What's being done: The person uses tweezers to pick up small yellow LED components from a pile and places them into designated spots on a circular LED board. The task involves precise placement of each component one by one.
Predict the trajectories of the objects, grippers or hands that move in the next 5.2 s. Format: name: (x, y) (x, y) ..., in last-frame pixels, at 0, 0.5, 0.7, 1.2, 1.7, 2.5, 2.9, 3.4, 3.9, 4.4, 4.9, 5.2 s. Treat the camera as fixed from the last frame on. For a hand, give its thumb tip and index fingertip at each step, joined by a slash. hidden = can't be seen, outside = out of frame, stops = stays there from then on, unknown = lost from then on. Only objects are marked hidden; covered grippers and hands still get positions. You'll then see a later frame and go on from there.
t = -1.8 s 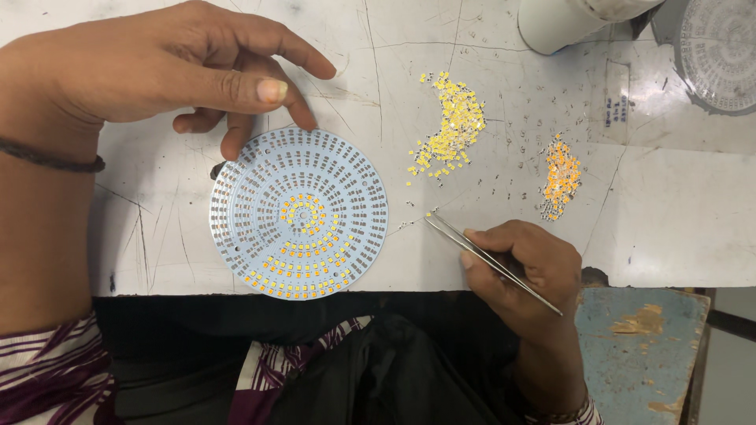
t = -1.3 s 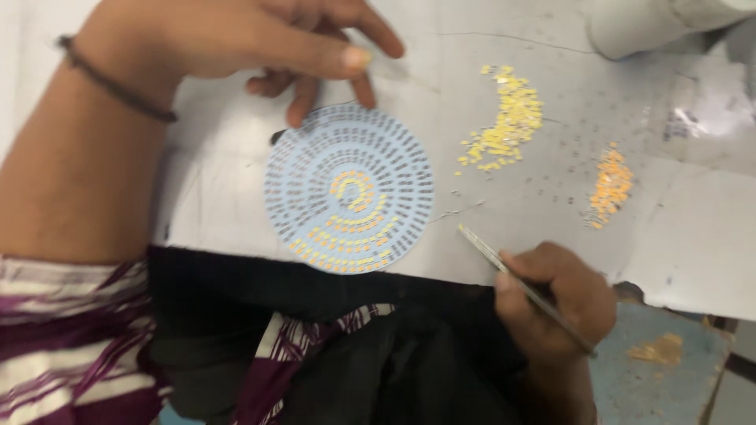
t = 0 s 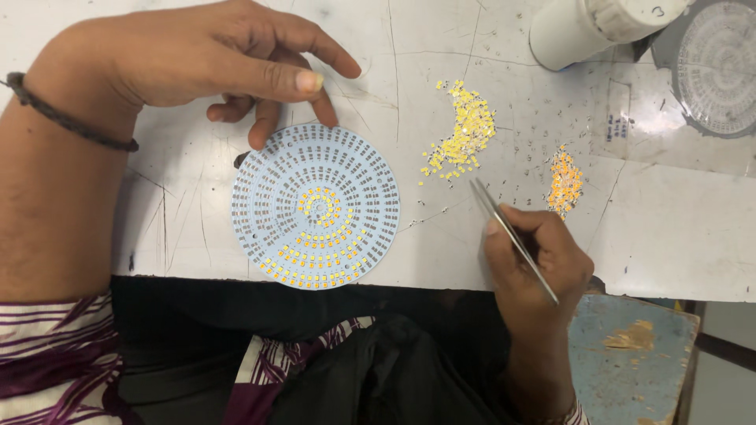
metal tweezers: (515, 241) (499, 264) (501, 266) (495, 261) (489, 262) (431, 315) (438, 314) (485, 276) (485, 278) (449, 298) (454, 298) (499, 266)
yellow LED chip: hidden (425, 209) (425, 209) (425, 209) (430, 207) (370, 262) hidden hidden hidden hidden hidden hidden
yellow LED chip: hidden (428, 218) (428, 218) (428, 218) (428, 218) (428, 218) (428, 218) (428, 218) (427, 222) (379, 255) hidden hidden
left hand: (313, 87)/(349, 70) (311, 92)/(347, 74) (313, 93)/(348, 72) (316, 96)/(348, 73) (314, 96)/(342, 68) (320, 95)/(337, 69) (307, 97)/(341, 71) (314, 95)/(339, 66) (314, 93)/(341, 68) (310, 102)/(341, 76) (308, 97)/(341, 74) (317, 91)/(344, 66)
right hand: (496, 221)/(508, 215) (474, 245)/(483, 235) (474, 247)/(482, 239) (471, 245)/(479, 229) (465, 248)/(473, 234) (406, 293)/(416, 285) (410, 297)/(421, 284) (462, 259)/(472, 247) (462, 260)/(473, 250) (420, 282)/(428, 270) (424, 286)/(433, 269) (476, 250)/(484, 236)

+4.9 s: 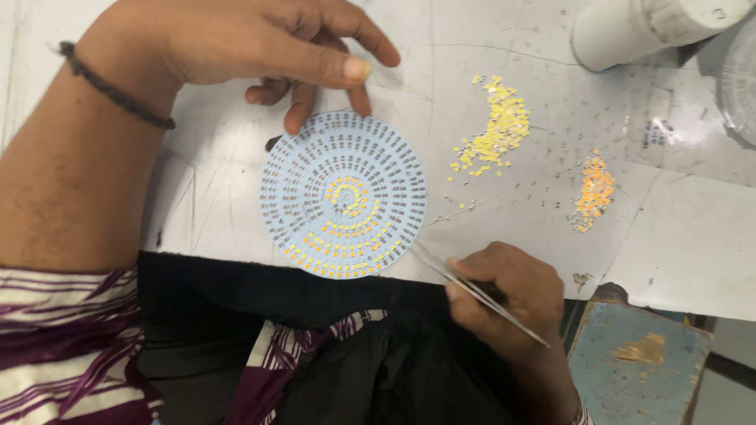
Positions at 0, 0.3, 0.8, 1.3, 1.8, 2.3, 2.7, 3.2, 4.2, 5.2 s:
metal tweezers: (482, 295) (530, 267) (489, 278) (474, 284) (687, 279) (583, 291) (552, 285) (558, 284) (452, 256) (562, 295)
yellow LED chip: (462, 205) (462, 205) (416, 233) (405, 236) hidden hidden hidden hidden hidden hidden
right hand: (451, 280)/(461, 264) (506, 248)/(516, 234) (461, 270)/(463, 255) (446, 274)/(454, 257) (681, 251)/(690, 252) (565, 265)/(571, 263) (533, 264)/(543, 255) (536, 261)/(548, 254) (427, 244)/(431, 228) (539, 271)/(549, 264)

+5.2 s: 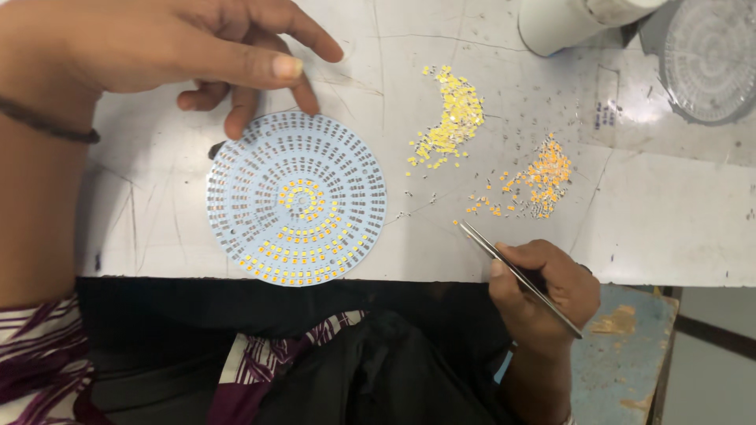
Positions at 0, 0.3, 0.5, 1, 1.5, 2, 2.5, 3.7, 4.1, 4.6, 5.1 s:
metal tweezers: (521, 280) (519, 280) (523, 277) (519, 276) (415, 286) (405, 298) (534, 304) (406, 327) (394, 328) (511, 283) (510, 285)
orange LED chip: (455, 222) (455, 222) (455, 222) (459, 220) (341, 239) (341, 244) hidden hidden hidden hidden hidden
orange LED chip: (468, 237) (468, 237) (468, 237) (468, 237) (468, 237) (468, 237) (468, 237) (353, 263) (346, 264) hidden hidden
left hand: (292, 78)/(326, 48) (286, 67)/(320, 46) (286, 68)/(316, 46) (296, 68)/(324, 45) (291, 78)/(313, 53) (297, 79)/(312, 48) (297, 72)/(324, 48) (305, 83)/(318, 50) (303, 76)/(314, 52) (278, 63)/(314, 45) (281, 63)/(315, 48)
right hand: (498, 258)/(507, 251) (495, 264)/(506, 252) (497, 258)/(506, 248) (495, 259)/(504, 249) (390, 272)/(394, 260) (379, 277)/(391, 272) (517, 282)/(528, 279) (388, 308)/(397, 302) (371, 303)/(384, 299) (492, 258)/(502, 254) (489, 262)/(499, 259)

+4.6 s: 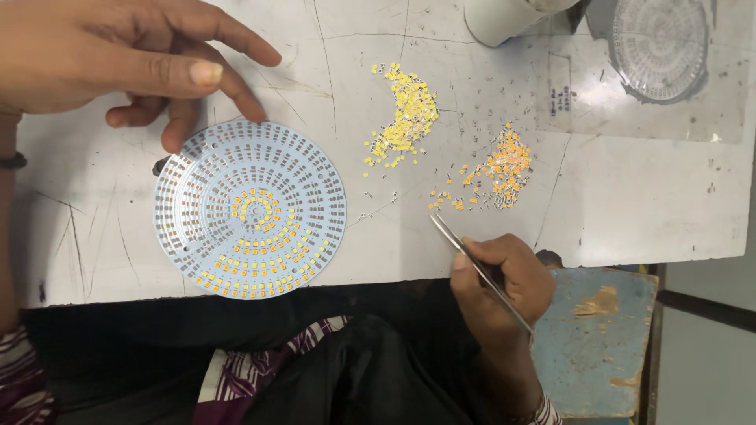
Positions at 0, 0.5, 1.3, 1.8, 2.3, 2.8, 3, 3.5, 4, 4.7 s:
metal tweezers: (482, 275) (481, 278) (381, 325) (449, 295) (485, 268) (486, 268) (485, 267) (434, 296) (389, 306) (499, 258)
orange LED chip: hidden hidden hidden hidden (434, 207) (434, 207) (434, 207) (371, 244) (323, 260) hidden
left hand: (217, 71)/(259, 50) (221, 71)/(261, 52) (223, 87)/(255, 58) (220, 82)/(258, 55) (220, 74)/(265, 58) (220, 76)/(263, 57) (221, 77)/(261, 57) (227, 88)/(258, 55) (229, 92)/(255, 58) (232, 68)/(262, 48)
right hand: (462, 252)/(471, 247) (460, 257)/(469, 252) (357, 302)/(365, 298) (422, 272)/(437, 271) (464, 246)/(475, 242) (466, 245)/(476, 241) (467, 244)/(475, 240) (410, 278)/(418, 272) (362, 290)/(371, 281) (480, 236)/(489, 232)

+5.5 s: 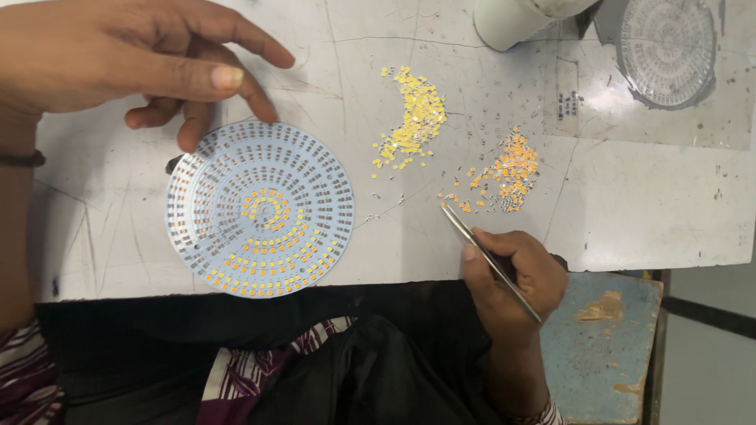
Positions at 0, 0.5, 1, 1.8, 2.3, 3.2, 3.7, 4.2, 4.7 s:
metal tweezers: (491, 263) (483, 249) (487, 239) (412, 280) (416, 285) (490, 264) (475, 271) (475, 269) (392, 284)
orange LED chip: hidden hidden hidden hidden hidden (408, 226) (408, 226) (410, 222) (322, 245)
left hand: (235, 74)/(267, 52) (232, 82)/(270, 58) (238, 96)/(273, 63) (248, 86)/(270, 53) (246, 82)/(274, 49) (237, 85)/(271, 52) (230, 83)/(264, 55) (234, 82)/(269, 52) (227, 93)/(264, 58)
right hand: (473, 242)/(483, 235) (465, 233)/(472, 225) (467, 223)/(471, 215) (387, 272)/(390, 259) (393, 275)/(398, 262) (464, 255)/(472, 241) (451, 258)/(461, 245) (452, 259)/(460, 244) (370, 272)/(373, 260)

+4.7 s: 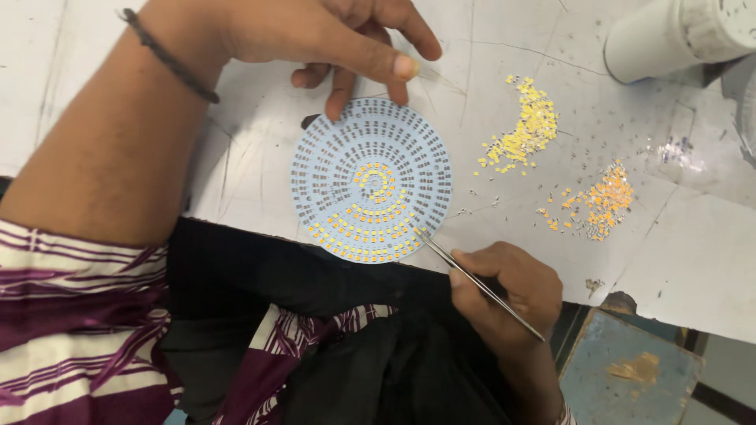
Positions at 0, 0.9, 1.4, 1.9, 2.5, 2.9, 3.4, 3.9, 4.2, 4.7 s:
metal tweezers: (482, 286) (605, 300) (598, 297) (603, 294) (495, 269) (508, 278) (545, 311) (608, 310) (607, 302) (612, 300)
left hand: (402, 71)/(425, 46) (403, 64)/(430, 46) (391, 65)/(422, 46) (408, 71)/(436, 48) (416, 78)/(435, 50) (415, 76)/(433, 52) (404, 75)/(430, 48) (385, 63)/(420, 43) (378, 66)/(409, 44) (381, 69)/(411, 47)
right hand: (461, 268)/(468, 258) (583, 271)/(591, 265) (579, 275)/(590, 268) (578, 272)/(588, 264) (469, 258)/(474, 244) (483, 265)/(489, 250) (524, 291)/(536, 282) (588, 286)/(599, 281) (589, 278)/(600, 273) (593, 275)/(602, 269)

